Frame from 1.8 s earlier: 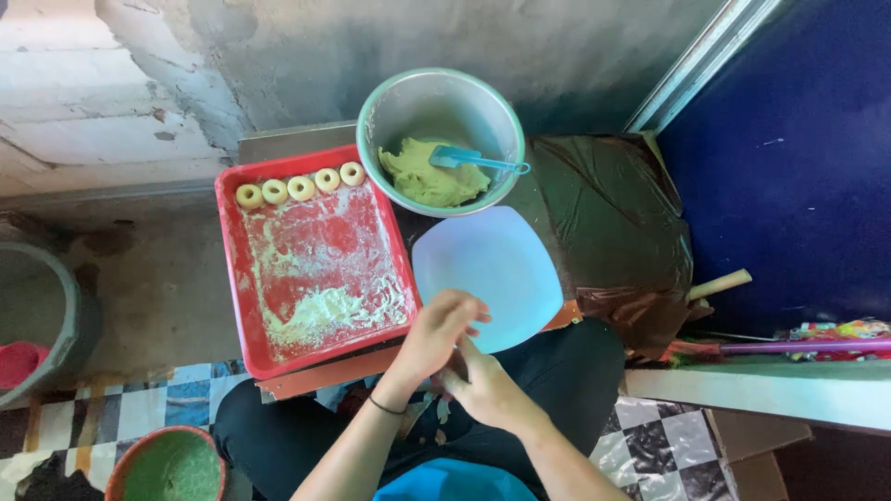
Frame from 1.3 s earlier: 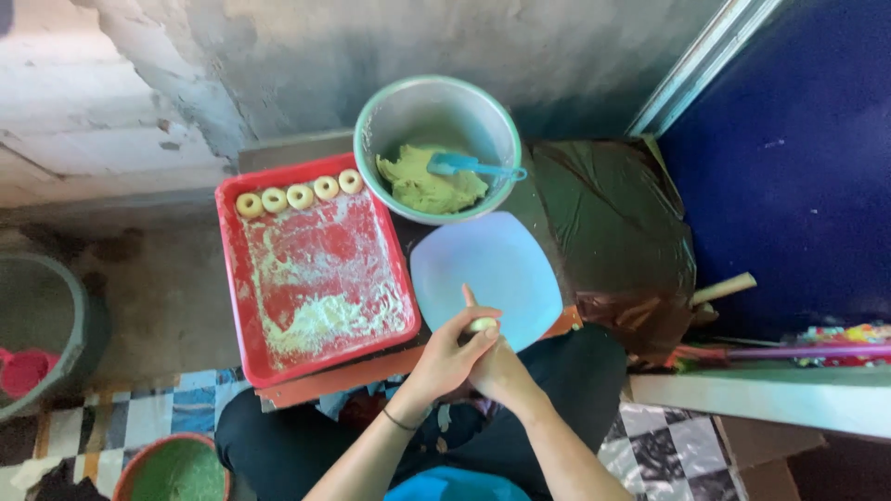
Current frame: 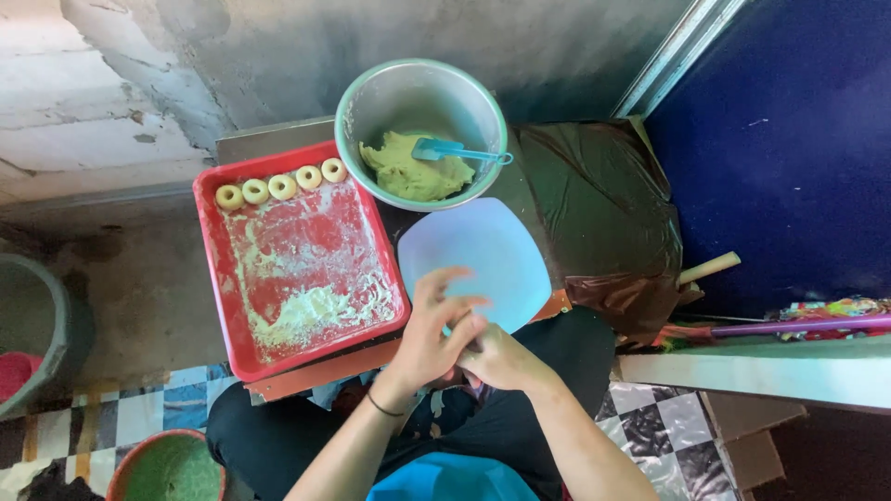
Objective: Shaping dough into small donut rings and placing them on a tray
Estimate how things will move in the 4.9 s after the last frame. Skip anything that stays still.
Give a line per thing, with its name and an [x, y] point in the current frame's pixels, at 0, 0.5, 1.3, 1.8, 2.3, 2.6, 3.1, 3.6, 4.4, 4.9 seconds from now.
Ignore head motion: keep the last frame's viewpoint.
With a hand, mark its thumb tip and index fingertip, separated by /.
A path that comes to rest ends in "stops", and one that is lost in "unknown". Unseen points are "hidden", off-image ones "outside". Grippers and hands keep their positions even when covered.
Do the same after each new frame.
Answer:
small dough ring: [464, 316] [452, 339] [463, 286] [462, 287] [462, 293] [462, 291] [557, 240] [478, 265] [533, 303] [480, 285]
left hand: [485, 320]/[490, 299] [471, 349]/[468, 332] [467, 292]/[462, 279] [450, 290]/[463, 300] [448, 349]/[456, 344] [437, 338]/[433, 334] [434, 330]/[437, 339] stops
right hand: [456, 359]/[459, 368] [484, 369]/[451, 348] [469, 286]/[471, 271] [467, 293]/[471, 278] [473, 301]/[472, 283] [462, 300]/[466, 293] [560, 266]/[567, 250] [485, 285]/[491, 273] [553, 319]/[540, 314] [480, 301]/[484, 288]

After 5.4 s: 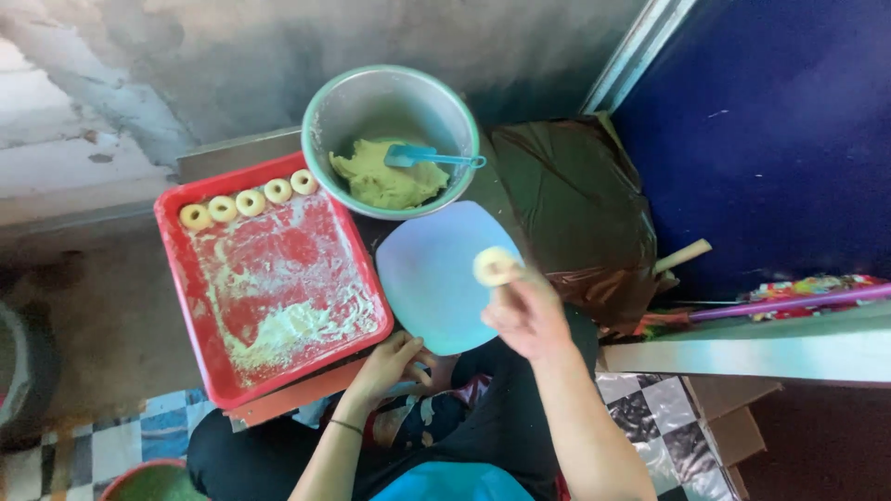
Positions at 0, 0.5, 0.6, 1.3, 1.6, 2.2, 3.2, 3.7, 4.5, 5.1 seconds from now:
small dough ring: [494, 266] [445, 271] [444, 276] [463, 250] [461, 249] [512, 226] [478, 245] [448, 275] [452, 291] [447, 310]
left hand: [421, 339]/[426, 351] [420, 338]/[425, 350] [420, 339]/[425, 350] [422, 339]/[427, 350] [421, 338]/[427, 349] [419, 336]/[424, 347] [428, 340]/[429, 357] [428, 339]/[430, 355] [441, 293]/[449, 291] [425, 299]/[453, 313]
right hand: [516, 272]/[509, 269] [443, 299]/[446, 279] [445, 290]/[449, 282] [475, 268]/[476, 254] [458, 268]/[462, 250] [510, 238]/[499, 230] [500, 240]/[484, 244] [449, 296]/[453, 276] [453, 290]/[453, 285] [453, 315]/[447, 285]

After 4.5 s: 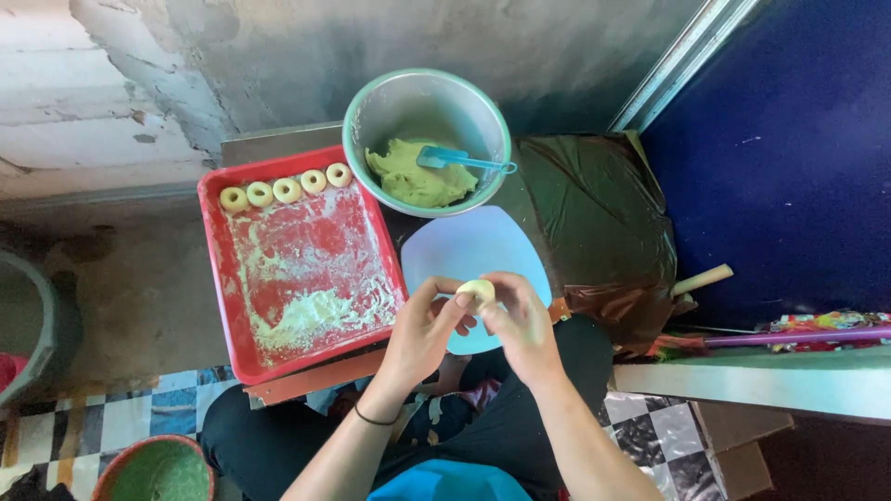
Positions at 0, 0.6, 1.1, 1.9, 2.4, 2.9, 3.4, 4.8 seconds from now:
small dough ring: [476, 292] [472, 311] [471, 311] [466, 313] [466, 314] [445, 314] hidden [501, 254]
left hand: [465, 293]/[472, 292] [451, 298]/[478, 314] [454, 301]/[476, 319] [448, 295]/[478, 316] [451, 294]/[486, 304] [423, 274]/[459, 279] [439, 286]/[459, 292] [443, 336]/[433, 331]
right hand: [478, 291]/[477, 286] [478, 316]/[474, 285] [478, 311]/[469, 290] [472, 315]/[470, 292] [478, 318]/[474, 296] [459, 327]/[450, 307] [439, 354]/[429, 328] [498, 279]/[503, 265]

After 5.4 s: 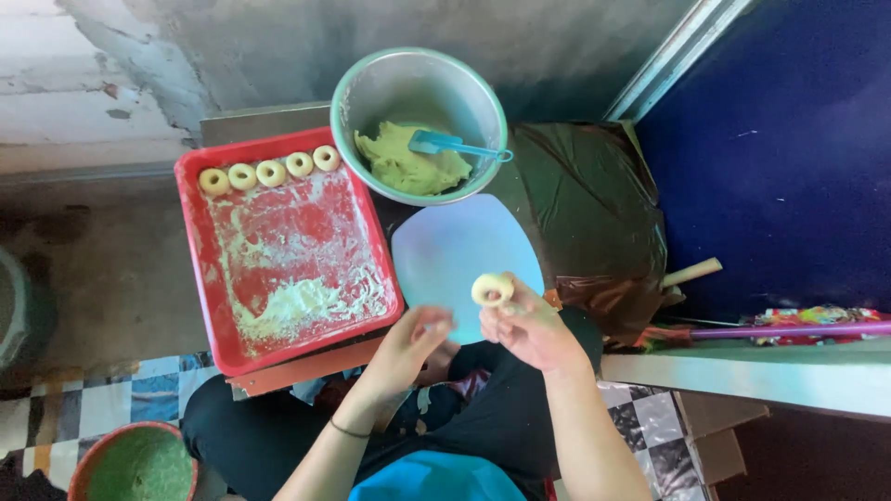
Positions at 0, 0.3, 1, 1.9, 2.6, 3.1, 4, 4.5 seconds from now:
small dough ring: [491, 289] [473, 295] [473, 305] hidden [393, 288] [342, 203] [289, 191] [242, 201]
left hand: [447, 327]/[451, 319] [470, 303]/[471, 293] [461, 309]/[478, 316] [436, 291]/[448, 294] [384, 281]/[398, 267] [358, 315]/[362, 301] [345, 322]/[349, 313] [343, 321]/[347, 310]
right hand: [501, 301]/[495, 294] [476, 311]/[478, 293] [488, 307]/[480, 284] [423, 367]/[419, 323] [403, 318]/[389, 297] [350, 240]/[347, 227] [304, 212]/[293, 203] [251, 217]/[253, 203]

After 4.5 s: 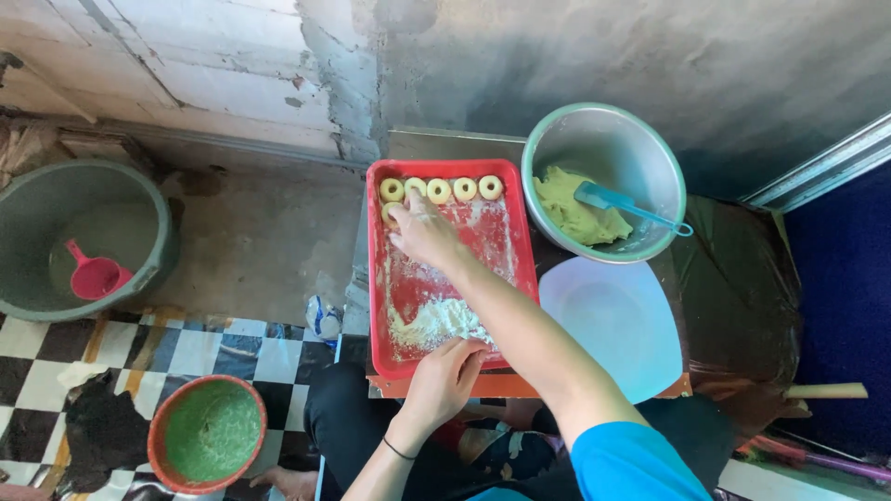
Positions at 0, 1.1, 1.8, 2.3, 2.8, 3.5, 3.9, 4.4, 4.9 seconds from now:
blue spatula: [624, 205] [607, 211] [608, 167] [615, 178] [668, 171] [627, 174] [608, 200] [623, 204] [640, 189]
small dough piece: hidden hidden hidden hidden hidden hidden [588, 178] [661, 152] hidden
large lump of dough: [578, 209] [578, 209] [578, 209] [548, 216] [588, 204] [579, 209] [583, 222] [647, 231] [647, 231]
left hand: [482, 361]/[486, 351] [495, 355]/[489, 356] [572, 208]/[575, 198] [548, 194]/[513, 188] [584, 180]/[584, 166] [591, 178]/[586, 170] [591, 179]/[584, 172] [667, 133]/[678, 117] [507, 322]/[514, 330]
right hand: [394, 229]/[397, 216] [619, 216]/[621, 191] [604, 206]/[609, 206] [610, 214]/[616, 209] [647, 208]/[640, 196] [612, 209]/[596, 206] [595, 227]/[584, 225] [614, 231]/[618, 212] [636, 223]/[644, 194]

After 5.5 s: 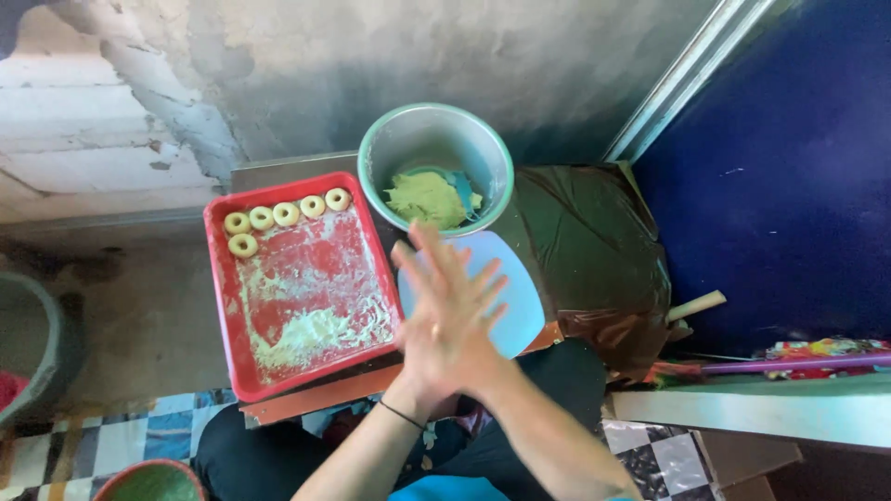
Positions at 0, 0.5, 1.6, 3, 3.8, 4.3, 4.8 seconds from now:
left hand: [412, 300]/[444, 239] [452, 328]/[451, 312] [444, 348]/[422, 340] [442, 347]/[421, 338] [443, 348]/[420, 339] [443, 345]/[420, 337] [440, 346]/[429, 343]
right hand: [401, 319]/[392, 256] [491, 279]/[485, 273] [452, 284]/[464, 302] [471, 302]/[469, 295] [482, 316]/[475, 294] [481, 294]/[468, 281] [494, 318]/[473, 298]

